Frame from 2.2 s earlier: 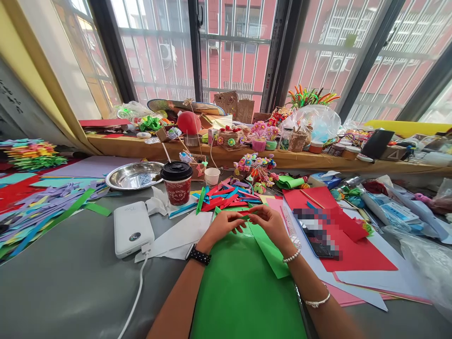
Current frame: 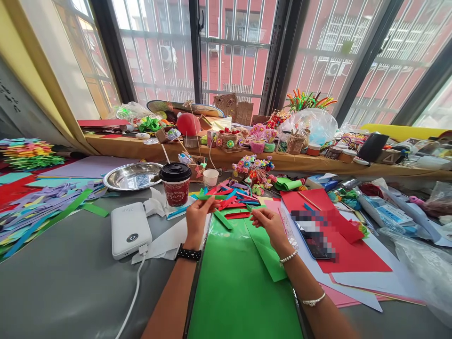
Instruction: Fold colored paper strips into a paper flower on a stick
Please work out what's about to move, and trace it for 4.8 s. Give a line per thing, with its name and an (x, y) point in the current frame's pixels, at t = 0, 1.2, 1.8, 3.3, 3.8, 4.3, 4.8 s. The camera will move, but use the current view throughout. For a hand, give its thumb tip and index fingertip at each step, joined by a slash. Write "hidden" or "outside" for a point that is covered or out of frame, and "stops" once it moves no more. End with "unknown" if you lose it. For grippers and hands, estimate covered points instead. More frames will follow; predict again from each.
folded green paper strip: (250, 214) (254, 213) (250, 221) (258, 209) (255, 211) (256, 216) (256, 217)
folded red paper strip: (237, 216) (237, 216) (237, 216) (239, 206) (235, 209) (218, 204) (215, 201)
left hand: (216, 198)/(217, 200) (226, 216)/(230, 204) (193, 205)/(197, 191) (235, 209)/(235, 207) (237, 213)/(238, 206) (218, 205)/(222, 204) (214, 204)/(216, 198)
right hand: (253, 211)/(251, 216) (261, 219)/(257, 214) (259, 223)/(249, 218) (253, 215)/(254, 215) (252, 213)/(255, 214) (255, 216)/(257, 218) (251, 194)/(249, 197)

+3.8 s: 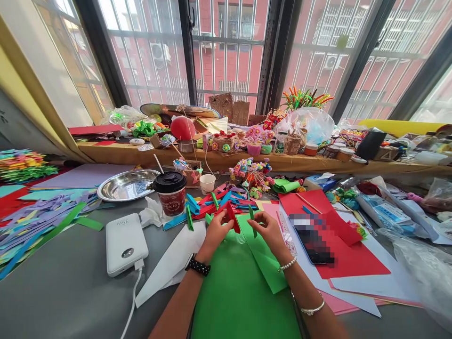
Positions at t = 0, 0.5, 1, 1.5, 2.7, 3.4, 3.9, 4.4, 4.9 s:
folded red paper strip: (232, 218) (215, 213) (212, 209) (216, 210) (229, 214) (234, 218) (236, 218) (234, 220) (231, 220)
left hand: (235, 220)/(236, 213) (216, 213)/(220, 211) (211, 212)/(213, 205) (221, 214)/(223, 210) (233, 217)/(234, 216) (235, 222)/(239, 215) (237, 223)/(240, 214) (237, 225)/(238, 214) (235, 221)/(233, 212)
right hand: (250, 220)/(253, 220) (253, 222)/(256, 223) (249, 199)/(248, 201) (251, 191)/(251, 193) (237, 217)/(236, 211) (237, 220)/(235, 219) (239, 219)/(236, 220) (239, 218)/(237, 220) (251, 216)/(251, 216)

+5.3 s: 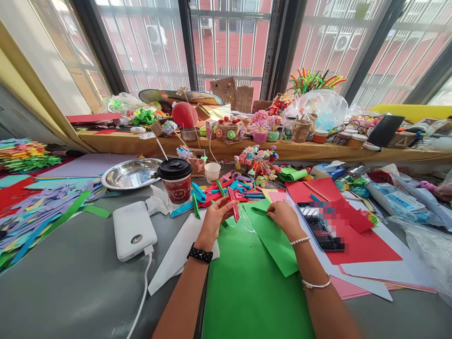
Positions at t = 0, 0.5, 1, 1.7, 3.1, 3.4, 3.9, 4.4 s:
folded blue paper strip: hidden hidden (253, 195) (250, 198) (238, 197) (236, 201) (237, 204) (239, 207)
right hand: (270, 214)/(267, 213) (269, 208)/(266, 209) (262, 190)/(260, 192) (251, 196)/(251, 197) (241, 197)/(240, 197) (237, 200)/(239, 202) (238, 202)/(239, 203) (240, 201)/(242, 205)

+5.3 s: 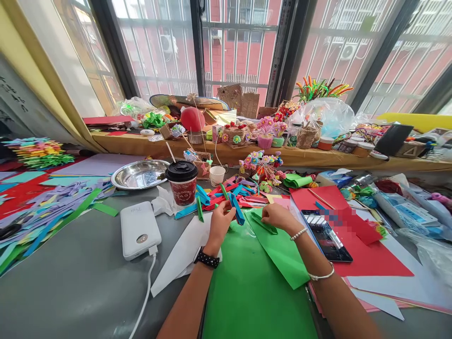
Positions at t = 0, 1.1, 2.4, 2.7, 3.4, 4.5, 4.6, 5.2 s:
folded green paper strip: (264, 223) (242, 210) (243, 217) (244, 219) (245, 216) (247, 210) stops
folded red paper strip: (233, 208) (240, 212) (241, 217) (242, 219) (242, 218) hidden hidden (244, 212)
left hand: (237, 208)/(236, 203) (243, 208)/(242, 205) (249, 210)/(249, 215) (248, 212)/(250, 216) (247, 211)/(251, 211) (247, 209)/(253, 205) stops
right hand: (264, 219)/(264, 221) (242, 206)/(245, 203) (244, 205)/(244, 207) (244, 204)/(244, 211) (246, 202)/(243, 207) (248, 199)/(241, 193) (248, 199)/(242, 193) (249, 199)/(244, 189)

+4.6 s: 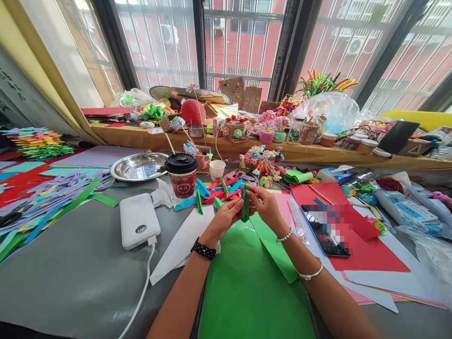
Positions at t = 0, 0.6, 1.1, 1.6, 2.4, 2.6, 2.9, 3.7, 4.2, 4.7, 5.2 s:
folded green paper strip: (246, 203) (246, 204) (246, 205) (246, 204) (245, 205) (245, 204) (245, 204) (247, 206) (247, 206) (246, 208) (240, 212)
left hand: (245, 201)/(252, 199) (243, 200)/(252, 198) (244, 202)/(249, 197) (244, 202)/(250, 197) (246, 202)/(251, 195) (246, 203)/(250, 195) (246, 202)/(250, 194) (248, 205)/(252, 195) (246, 203)/(251, 196) (247, 202)/(252, 198) (246, 201)/(247, 212)
right hand: (247, 192)/(241, 187) (248, 192)/(243, 183) (246, 194)/(242, 186) (246, 193)/(244, 188) (247, 193)/(246, 189) (248, 193)/(246, 191) (248, 192)/(248, 193) (247, 192)/(249, 192) (246, 193)/(244, 191) (247, 194)/(246, 193) (243, 195)/(239, 202)

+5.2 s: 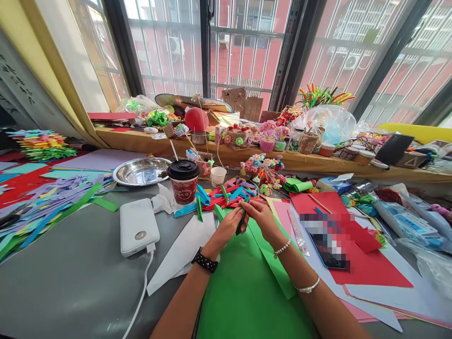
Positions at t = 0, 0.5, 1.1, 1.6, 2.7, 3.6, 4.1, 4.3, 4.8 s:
folded green paper strip: (241, 220) (241, 221) (242, 224) (241, 207) (241, 208) (245, 205) (246, 210) (246, 210) (241, 206)
left hand: (247, 209)/(248, 220) (248, 209)/(247, 220) (249, 214)/(252, 230) (243, 208)/(244, 205) (239, 206)/(238, 205) (243, 210)/(242, 212) (247, 212)/(249, 213) (244, 210)/(245, 210) (241, 206)/(241, 202)
right hand: (244, 203)/(240, 211) (244, 203)/(244, 211) (249, 208)/(247, 213) (250, 203)/(248, 204) (251, 205)/(248, 205) (254, 202)/(251, 201) (254, 211)/(253, 213) (253, 213)/(248, 211) (251, 209)/(248, 207)

